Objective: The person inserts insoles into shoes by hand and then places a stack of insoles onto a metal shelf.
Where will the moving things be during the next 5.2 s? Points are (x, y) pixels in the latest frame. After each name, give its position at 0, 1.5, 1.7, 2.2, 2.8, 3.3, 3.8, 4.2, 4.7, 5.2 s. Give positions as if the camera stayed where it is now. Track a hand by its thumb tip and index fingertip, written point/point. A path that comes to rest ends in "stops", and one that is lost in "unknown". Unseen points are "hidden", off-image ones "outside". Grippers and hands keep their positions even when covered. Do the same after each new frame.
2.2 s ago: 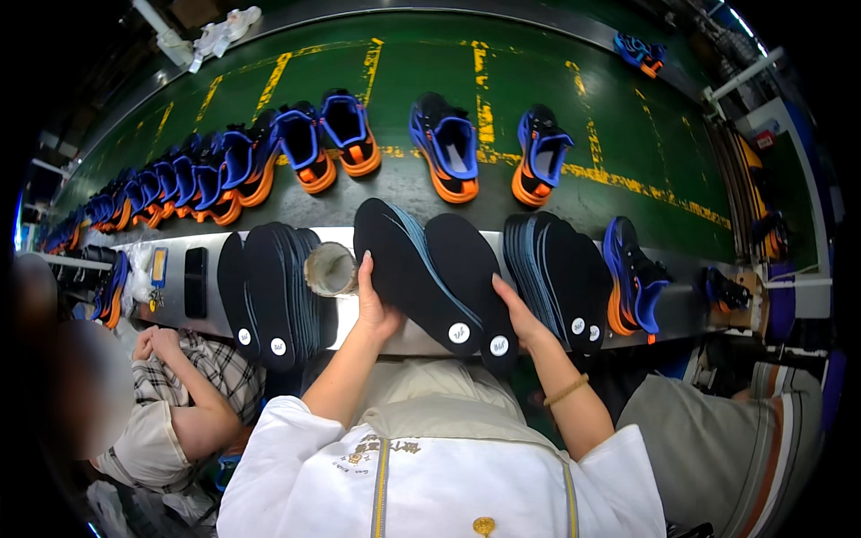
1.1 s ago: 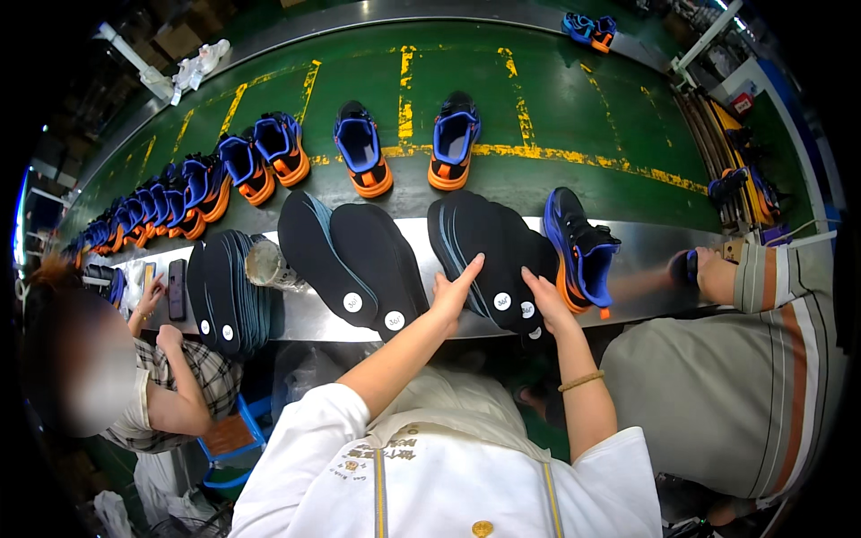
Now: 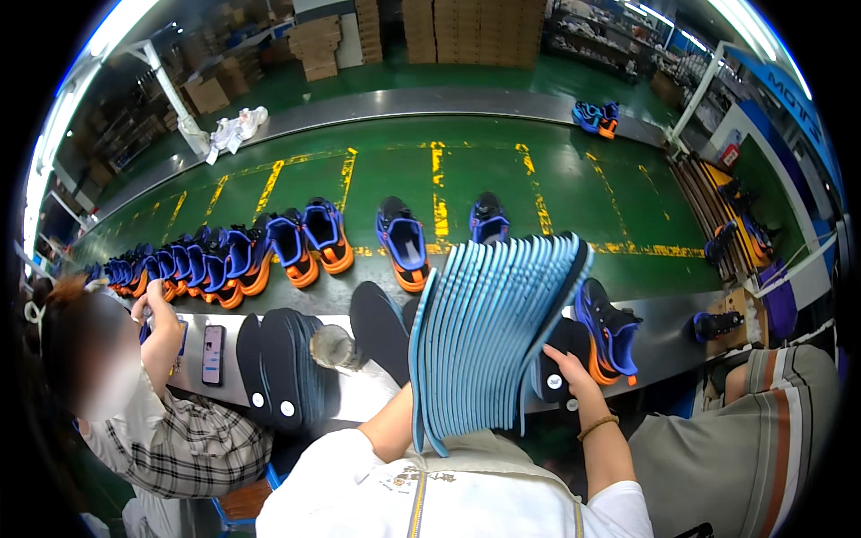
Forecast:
thick stack of black and blue insoles: (491, 336) (498, 353) (519, 367) (569, 406) (667, 535) outside hidden hidden hidden hidden
thick stack of black and blue insoles: (562, 356) (564, 357) (589, 393) (622, 463) outside hidden hidden hidden hidden hidden
left hand: (443, 350)/(485, 341) (448, 359)/(483, 354) (466, 360)/(500, 356) (573, 404)/(596, 403) outside outside unknown
right hand: (546, 346)/(545, 352) (538, 367)/(589, 334) (525, 401)/(548, 375) (612, 487)/(626, 454) unknown

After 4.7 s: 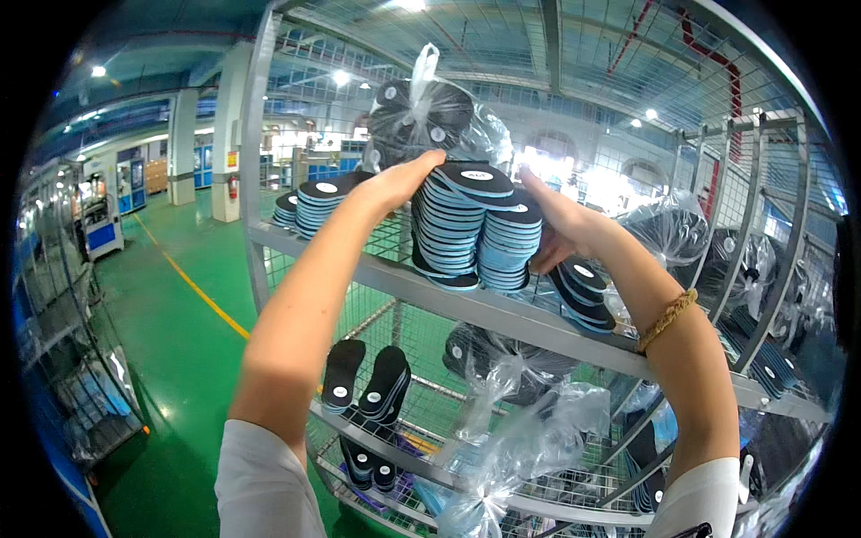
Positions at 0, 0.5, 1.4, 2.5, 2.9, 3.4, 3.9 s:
small stack of black and blue insoles: (581, 289) (583, 295) (736, 331) (638, 534) outside outside outside
left hand: (456, 151)/(434, 162) (516, 136)/(484, 99) (701, 385)/(685, 279) outside/(649, 508) outside outside outside
right hand: (520, 181)/(525, 210) (553, 291)/(588, 271) (632, 441)/(679, 324) outside/(665, 516) outside outside outside

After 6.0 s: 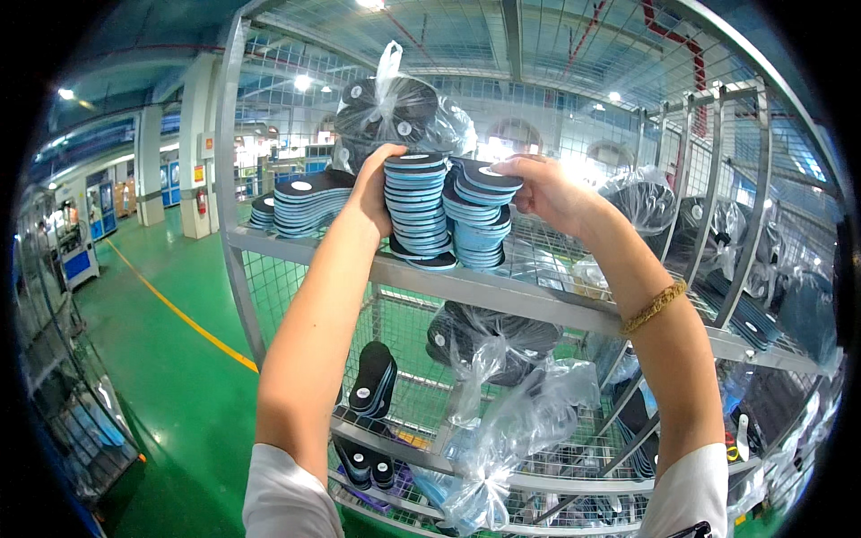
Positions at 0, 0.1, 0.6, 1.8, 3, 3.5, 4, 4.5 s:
short stack of black insoles with blue edges: (355, 461) (355, 461) (355, 461) (355, 461) (341, 447) (345, 465) outside outside
short stack of black insoles with blue edges: (382, 469) (382, 469) (382, 469) hidden (361, 456) (405, 487) hidden hidden
left hand: (405, 144)/(423, 156) (404, 145)/(425, 158) (356, 141)/(377, 146) (621, 499)/(613, 492) (365, 457)/(352, 460) (352, 487)/(349, 478) outside outside
right hand: (502, 163)/(499, 175) (521, 143)/(522, 171) (545, 188)/(535, 172) (634, 447)/(644, 428) (378, 461)/(392, 450) (468, 513)/(480, 500) unknown

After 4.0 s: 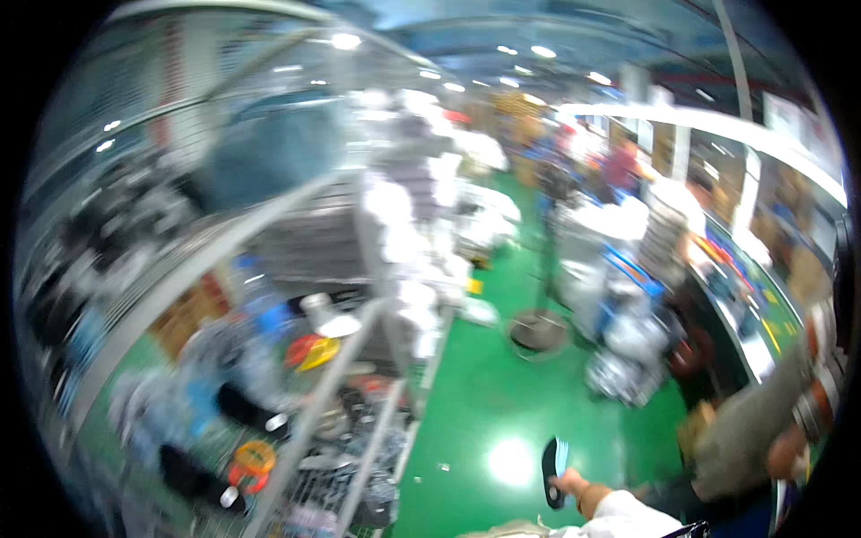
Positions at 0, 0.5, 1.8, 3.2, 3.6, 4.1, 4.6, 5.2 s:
short stack of black insoles with blue edges: outside (516, 409) (789, 345) stops
short stack of black insoles with blue edges: (554, 471) (651, 462) (794, 363) (817, 321) stops
black, blue and orange sneaker: hidden hidden (780, 255) (795, 305) (801, 320) (798, 327) stops
black, blue and orange sneaker: hidden hidden (788, 273) (799, 335) (806, 341) stops
black insole with blue underside: hidden hidden hidden (778, 375) (807, 338) (794, 350) (791, 352) (787, 364)
left hand: outside (513, 415)/(505, 411) (779, 303)/(778, 318) (791, 334)/(794, 335) (802, 332)/(804, 329) stops
right hand: (553, 485)/(566, 485) (639, 472)/(640, 483) (779, 394)/(781, 403) (780, 351)/(788, 358) (809, 326)/(810, 326) (794, 340)/(794, 343) (793, 341)/(792, 345) (788, 351)/(787, 358)

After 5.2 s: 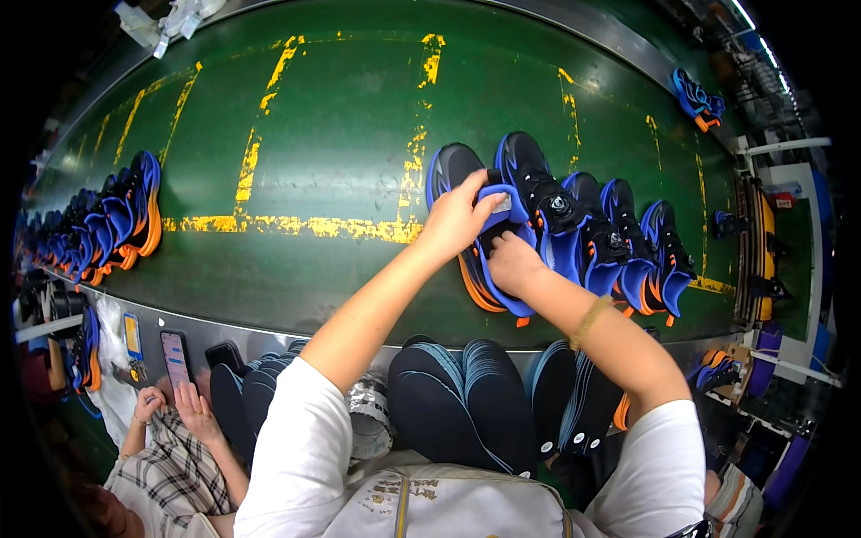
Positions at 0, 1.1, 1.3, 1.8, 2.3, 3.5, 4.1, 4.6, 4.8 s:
black, blue and orange sneaker: (474, 231) (413, 222) stops
black, blue and orange sneaker: (541, 208) (541, 208) (541, 208) (543, 225) (531, 238) (530, 241) (536, 239) (529, 250) (518, 237)
black insole with blue underside: (495, 242) (414, 227) (430, 248) stops
black insole with blue underside: hidden (602, 384) (611, 387) (624, 312) (597, 296) (524, 253) (541, 265) (544, 281) (527, 245)
left hand: (500, 198)/(491, 185) (464, 119)/(474, 101) (558, 243)/(574, 189) (573, 209)/(563, 168) (562, 193)/(538, 189) (539, 215)/(518, 222) (548, 233)/(528, 215) (538, 256)/(527, 236) (506, 193)/(489, 186)
right hand: (493, 275)/(499, 273) (578, 419)/(599, 409) (597, 420)/(612, 410) (639, 319)/(633, 320) (609, 300)/(604, 300) (529, 285)/(528, 275) (533, 311)/(537, 304) (559, 353)/(564, 342) (574, 353)/(584, 327)

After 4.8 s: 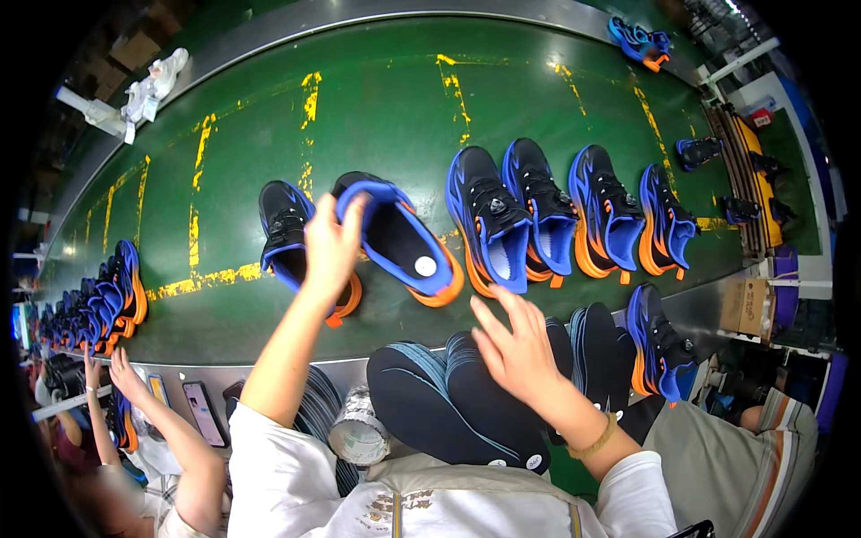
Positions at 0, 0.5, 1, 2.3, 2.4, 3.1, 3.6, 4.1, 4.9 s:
black, blue and orange sneaker: (397, 237) (346, 213) stops
black, blue and orange sneaker: (487, 222) (487, 222) (483, 227) (462, 233) (461, 232) (464, 236) (462, 239) (472, 240) (425, 212)
black insole with blue underside: (401, 242) (353, 224) stops
black insole with blue underside: hidden (431, 404) (582, 331) (489, 245) (487, 242) (487, 241) (487, 250) (498, 270) (430, 232)
left hand: (358, 200)/(349, 199) (504, 226)/(490, 177) (498, 202)/(486, 172) (476, 207)/(454, 189) (473, 206)/(456, 194) (472, 209)/(469, 209) (476, 211)/(464, 181) (495, 242)/(486, 223) (556, 225)/(559, 177)
right hand: (477, 343)/(473, 313) (463, 465)/(463, 430) (575, 402)/(594, 365) (489, 275)/(503, 255) (497, 280)/(510, 260) (484, 262)/(485, 256) (497, 285)/(505, 279) (531, 325)/(525, 314) (572, 447)/(591, 402)

